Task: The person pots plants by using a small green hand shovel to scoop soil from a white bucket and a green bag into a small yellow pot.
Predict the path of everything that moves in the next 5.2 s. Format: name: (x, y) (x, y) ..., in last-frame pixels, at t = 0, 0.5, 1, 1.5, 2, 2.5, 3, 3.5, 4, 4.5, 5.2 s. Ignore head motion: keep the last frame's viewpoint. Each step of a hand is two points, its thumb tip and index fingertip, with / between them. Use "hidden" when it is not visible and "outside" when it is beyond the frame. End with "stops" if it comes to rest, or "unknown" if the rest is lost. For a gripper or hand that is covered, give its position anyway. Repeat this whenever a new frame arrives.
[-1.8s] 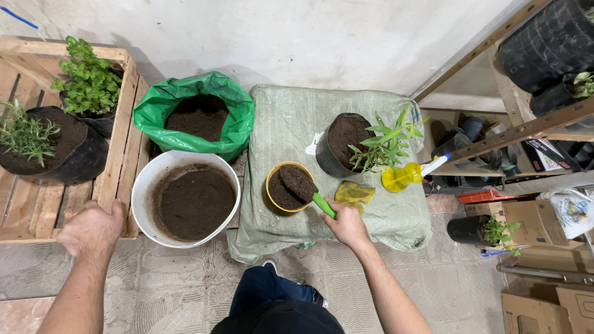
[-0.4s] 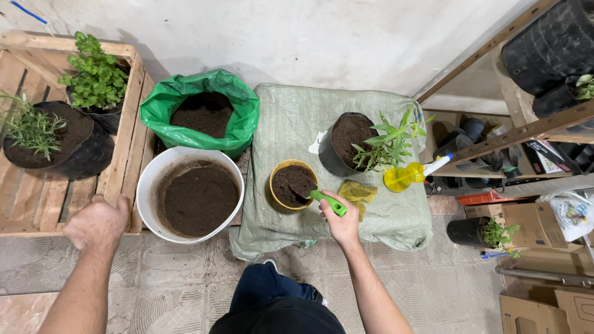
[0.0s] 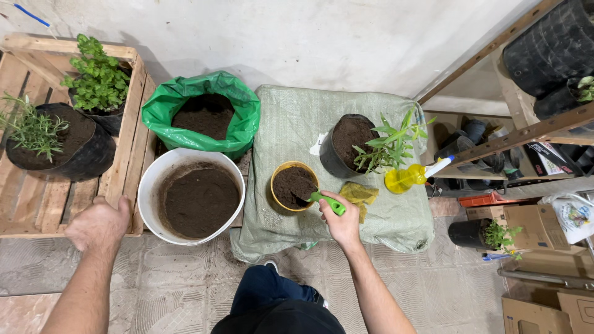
right hand: (322, 200)/(320, 193) (319, 200)/(317, 193) (318, 200)/(317, 193) (316, 202)/(315, 196) (314, 207)/(312, 197) (317, 208)/(315, 199) (316, 211)/(312, 201) (317, 189)/(319, 185) (318, 192)/(319, 188) (313, 200)/(314, 195) (317, 206)/(318, 198)

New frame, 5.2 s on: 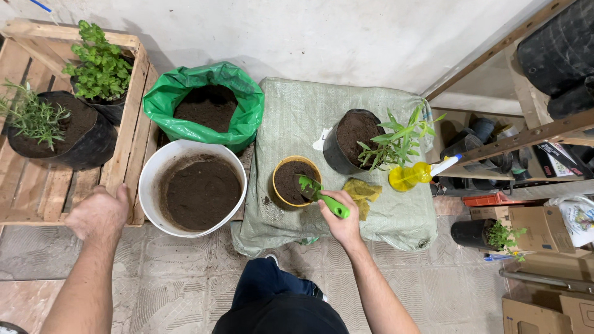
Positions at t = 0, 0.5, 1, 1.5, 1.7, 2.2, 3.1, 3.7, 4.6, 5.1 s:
small green hand shovel: (321, 196) (325, 197) (326, 196) (325, 198) (325, 197) (325, 198) (321, 185) (315, 171) (315, 171) (316, 178)
left hand: (122, 183)/(105, 203) (262, 206)/(264, 197) (270, 209)/(270, 200) (259, 189)/(260, 188) (214, 186)/(205, 172) (276, 229)/(273, 205) (294, 202)/(276, 172) stops
right hand: (319, 202)/(321, 194) (323, 203)/(324, 193) (325, 204)/(327, 194) (323, 204)/(325, 195) (324, 204)/(325, 195) (324, 205)/(326, 195) (319, 192)/(321, 182) (310, 173)/(313, 166) (307, 171)/(318, 171) (305, 178)/(316, 178)

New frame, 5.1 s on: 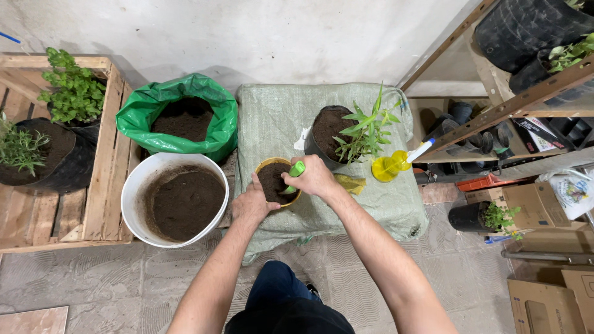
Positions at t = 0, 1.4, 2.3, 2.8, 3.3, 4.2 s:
small green hand shovel: (293, 176) (279, 180) (281, 169) (290, 168) (290, 175) (289, 185)
right hand: (283, 178)/(294, 177) (272, 178)/(274, 178) (278, 161)/(275, 162) (282, 170)/(286, 165) (285, 175)/(287, 170) (284, 191)/(288, 185)

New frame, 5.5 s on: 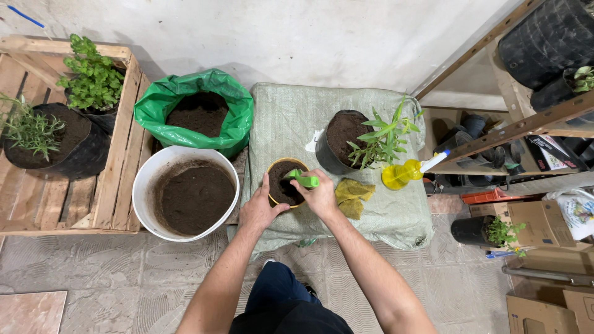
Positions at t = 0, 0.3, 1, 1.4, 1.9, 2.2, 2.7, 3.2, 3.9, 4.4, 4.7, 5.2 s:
small green hand shovel: (300, 178) (301, 172) (301, 183) (300, 172) (301, 176) (299, 180) (300, 178) (305, 179) (294, 169) (300, 177) (296, 173) (291, 170)
right hand: (293, 182)/(300, 177) (294, 175)/(302, 172) (293, 187)/(298, 180) (293, 175)/(294, 168) (295, 179)/(295, 170) (296, 177)/(295, 173) (293, 174)/(293, 171) (304, 179)/(300, 176) (289, 159)/(289, 164) (295, 168)/(296, 173) (291, 164)/(292, 169) (284, 161)/(284, 166)

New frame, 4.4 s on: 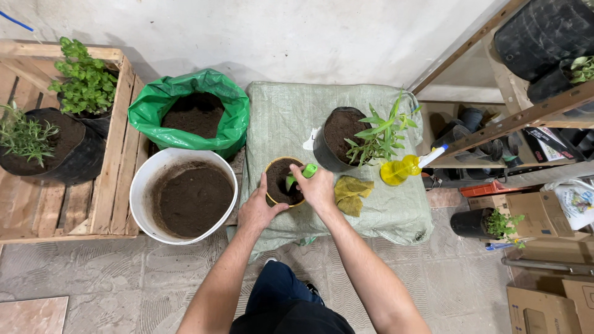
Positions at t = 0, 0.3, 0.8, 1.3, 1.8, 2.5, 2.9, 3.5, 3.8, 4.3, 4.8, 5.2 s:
small green hand shovel: (299, 175) (295, 172) (290, 169) (284, 164) (296, 170) (294, 173) (296, 174) (299, 175) (288, 171) (295, 172) (294, 175) (300, 170)
right hand: (294, 167)/(296, 172) (290, 163)/(290, 168) (283, 160)/(282, 165) (278, 156)/(279, 163) (293, 165)/(296, 161) (286, 171)/(288, 168) (288, 176)/(289, 171) (289, 181)/(290, 179) (280, 181)/(282, 180) (288, 183)/(288, 182) (286, 186)/(286, 184) (288, 180)/(287, 178)

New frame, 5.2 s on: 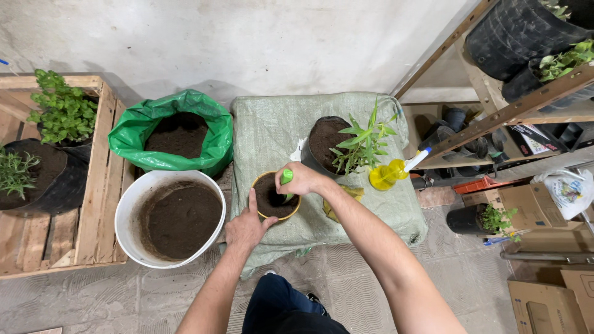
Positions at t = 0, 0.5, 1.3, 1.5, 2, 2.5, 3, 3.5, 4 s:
small green hand shovel: (287, 183) (286, 183) (285, 182) (275, 183) (275, 185) (278, 184) (266, 124) (172, 77) (155, 145)
left hand: (277, 217)/(252, 191) (278, 216)/(252, 190) (276, 217)/(251, 191) (277, 217)/(251, 191) (276, 215)/(250, 191) (275, 217)/(250, 190) (226, 215)/(222, 206) (168, 238)/(170, 233) (195, 229)/(198, 225)
right hand: (275, 194)/(275, 191) (281, 178)/(285, 177) (287, 170)/(292, 176) (271, 173)/(275, 175) (264, 182)/(261, 174) (261, 178)/(262, 180) (255, 112)/(253, 105) (162, 56)/(166, 53) (219, 169)/(214, 167)

